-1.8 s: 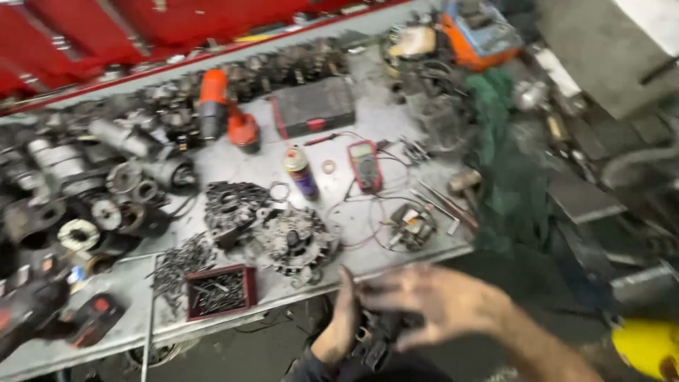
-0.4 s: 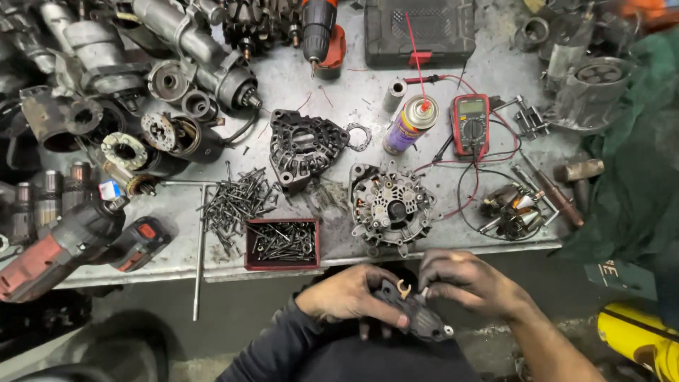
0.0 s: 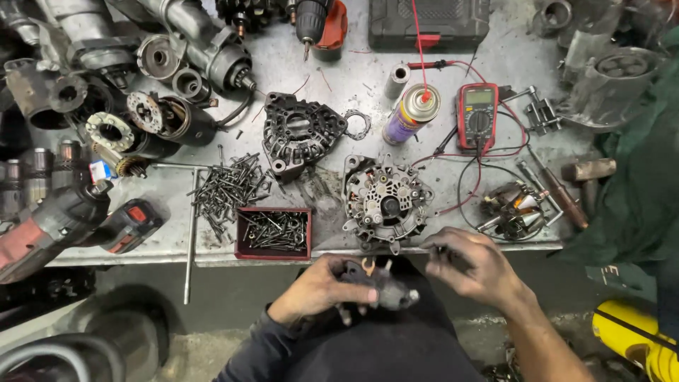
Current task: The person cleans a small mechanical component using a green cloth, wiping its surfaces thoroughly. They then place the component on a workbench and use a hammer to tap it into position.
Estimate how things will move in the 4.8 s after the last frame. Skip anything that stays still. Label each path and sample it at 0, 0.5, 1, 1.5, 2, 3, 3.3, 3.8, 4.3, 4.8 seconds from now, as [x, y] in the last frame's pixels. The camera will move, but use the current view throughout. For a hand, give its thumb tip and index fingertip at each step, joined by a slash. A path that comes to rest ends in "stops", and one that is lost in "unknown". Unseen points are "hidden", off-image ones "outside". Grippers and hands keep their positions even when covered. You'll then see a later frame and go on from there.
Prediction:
black plastic voltage regulator: [380, 289] [390, 250] [394, 248] [392, 240] [392, 235] [403, 238] stops
silver alternator body: [384, 202] [384, 202] [384, 202] [392, 203] [395, 200] [396, 206] [401, 203] stops
left hand: [376, 295]/[384, 277] [393, 279]/[370, 252] [388, 278]/[360, 236] [381, 269]/[373, 214] [376, 264]/[373, 208] [404, 260]/[398, 208] stops
right hand: [425, 271]/[426, 245] [420, 261]/[412, 230] [425, 261]/[416, 230] [420, 253]/[422, 194] [420, 248]/[426, 202] [434, 178]/[435, 170] [445, 238]/[446, 230] [430, 239]/[440, 223] [432, 238]/[435, 224] [434, 229]/[433, 215]

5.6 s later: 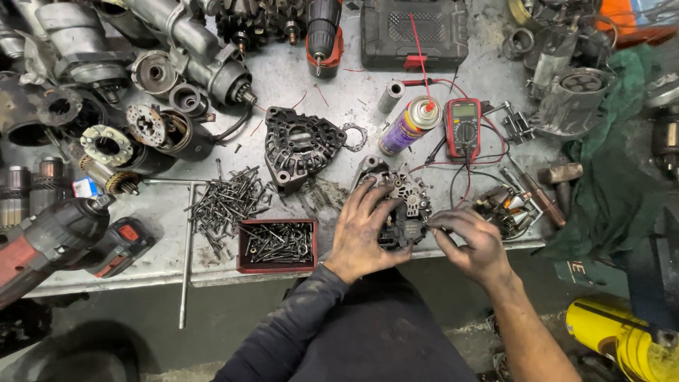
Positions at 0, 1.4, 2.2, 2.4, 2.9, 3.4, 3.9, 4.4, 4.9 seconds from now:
left hand: [407, 249]/[400, 199] [408, 251]/[401, 198] [408, 252]/[401, 198] [408, 253]/[400, 198] [409, 252]/[400, 197] [408, 252]/[400, 198] [408, 253]/[402, 200] [403, 254]/[398, 194] [403, 256]/[376, 168]
right hand: [435, 231]/[434, 221] [433, 231]/[440, 217] [441, 229]/[435, 216] [437, 229]/[435, 216] [435, 231]/[434, 215] [439, 232]/[438, 215] [420, 155]/[426, 141] [451, 147]/[458, 146] [420, 222]/[414, 209]

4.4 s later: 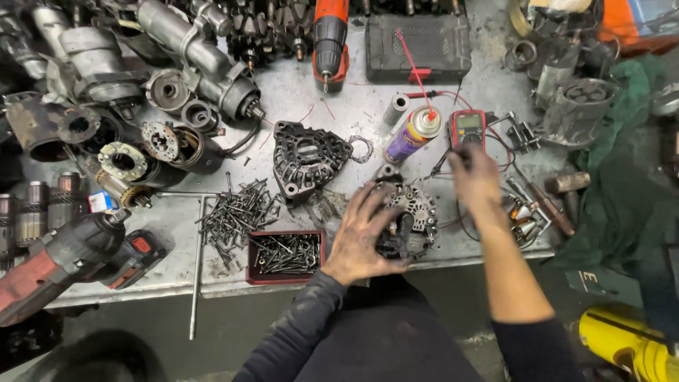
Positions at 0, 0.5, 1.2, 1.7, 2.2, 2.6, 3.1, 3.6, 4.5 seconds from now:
black plastic voltage regulator: [406, 241] [403, 244] [389, 248] [385, 248] [394, 244] [404, 246] stops
left hand: [404, 264]/[398, 205] [405, 266]/[377, 180] [402, 269]/[376, 180] [403, 269]/[375, 182] [401, 268]/[378, 186] [373, 243]/[379, 232] [375, 241]/[383, 230] [374, 244]/[389, 234] [367, 239]/[385, 236]
right hand: [450, 158]/[457, 156] [421, 233]/[415, 220] [388, 237]/[385, 220] [386, 236]/[387, 225] [389, 226]/[400, 212] [411, 270]/[428, 197] [411, 264]/[422, 207] [414, 265]/[422, 208] [412, 269]/[417, 211]

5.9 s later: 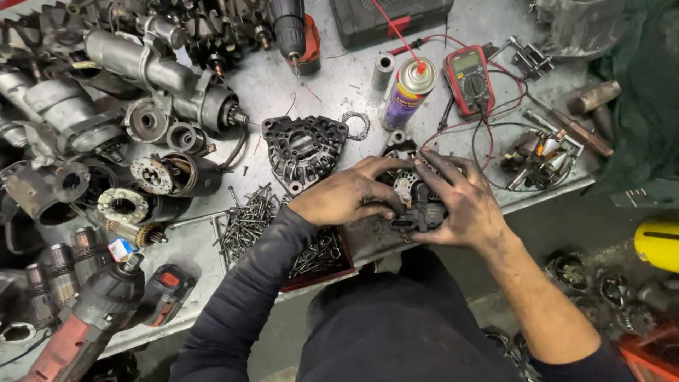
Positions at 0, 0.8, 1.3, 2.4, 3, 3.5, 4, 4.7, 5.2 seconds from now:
silver alternator body: [414, 189] [413, 189] [414, 187] [411, 187] [411, 190] [408, 194] [410, 193] [428, 192] [432, 187]
left hand: [390, 222]/[397, 209] [389, 227]/[402, 214] [392, 225]/[404, 214] [389, 226]/[402, 211] [390, 227]/[396, 213] [395, 230]/[400, 213] [400, 232]/[406, 215] [397, 237]/[405, 223] [421, 246]/[428, 231]
right hand: [418, 238]/[418, 161] [425, 239]/[415, 166] [425, 238]/[416, 165] [422, 240]/[414, 165] [424, 241]/[414, 165] [430, 240]/[406, 172] [433, 240]/[409, 174] [480, 213]/[486, 195] [445, 195]/[444, 179]

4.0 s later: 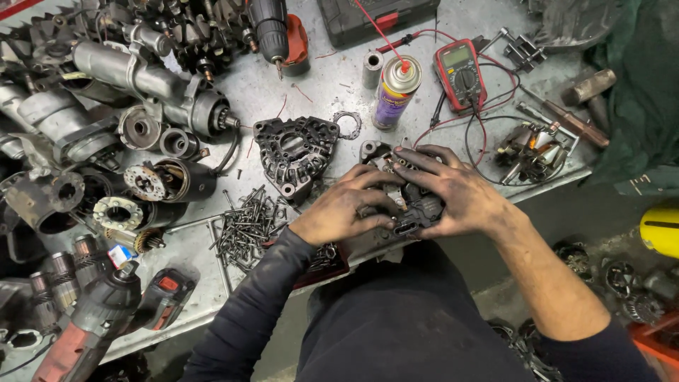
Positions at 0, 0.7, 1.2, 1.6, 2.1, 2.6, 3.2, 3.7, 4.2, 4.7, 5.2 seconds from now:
black plastic voltage regulator: [418, 211] [408, 217] [408, 217] [408, 217] [408, 217] [408, 217] [435, 207] [423, 208] [423, 218] [422, 228] [421, 239]
silver alternator body: [399, 189] [417, 187] [425, 181] [428, 182] [402, 193] [405, 197] [412, 191] [404, 192] [282, 292] [333, 263] [402, 215]
left hand: [389, 229]/[394, 212] [386, 234]/[394, 220] [411, 242]/[418, 227] [415, 240]/[421, 227] [415, 238]/[420, 224] [393, 241]/[397, 225] [283, 221]/[278, 211] [346, 154]/[346, 155] [237, 271]/[250, 245] [256, 305]/[266, 259] [320, 195]/[332, 173]
right hand: [424, 236]/[397, 170] [475, 206]/[481, 187] [440, 189]/[439, 172] [431, 177]/[415, 156] [421, 190]/[404, 165] [419, 200]/[408, 158] [472, 189]/[460, 193] [461, 164]/[418, 166] [365, 347]/[309, 249] [413, 299]/[360, 229] [449, 209]/[409, 189]

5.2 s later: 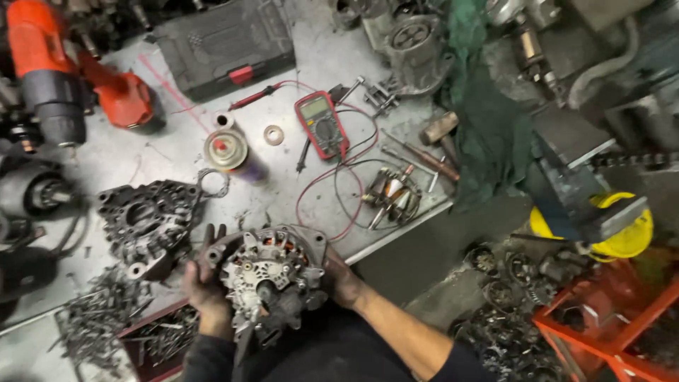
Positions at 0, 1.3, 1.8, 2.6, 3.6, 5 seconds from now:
black plastic voltage regulator: [286, 306] [311, 284] [311, 284] [311, 284] [315, 286] hidden
silver alternator body: [267, 281] [294, 260] [294, 260] [294, 260] [296, 248] [299, 277]
brown-handled screwdriver: [426, 159] [426, 159] [426, 159] [426, 159] [445, 146] [377, 228]
small metal screw: hidden hidden [308, 348] [354, 249] hidden hidden
left hand: [192, 261]/[212, 227] [141, 363]/[135, 362] [304, 342]/[307, 337] [293, 324]/[262, 303] [327, 310]/[307, 283] [360, 264]/[353, 230]
right hand: [323, 259]/[294, 235] [368, 308]/[368, 283] [317, 363]/[311, 342] [362, 255]/[365, 247] [457, 164]/[466, 158] [370, 244]/[375, 206]

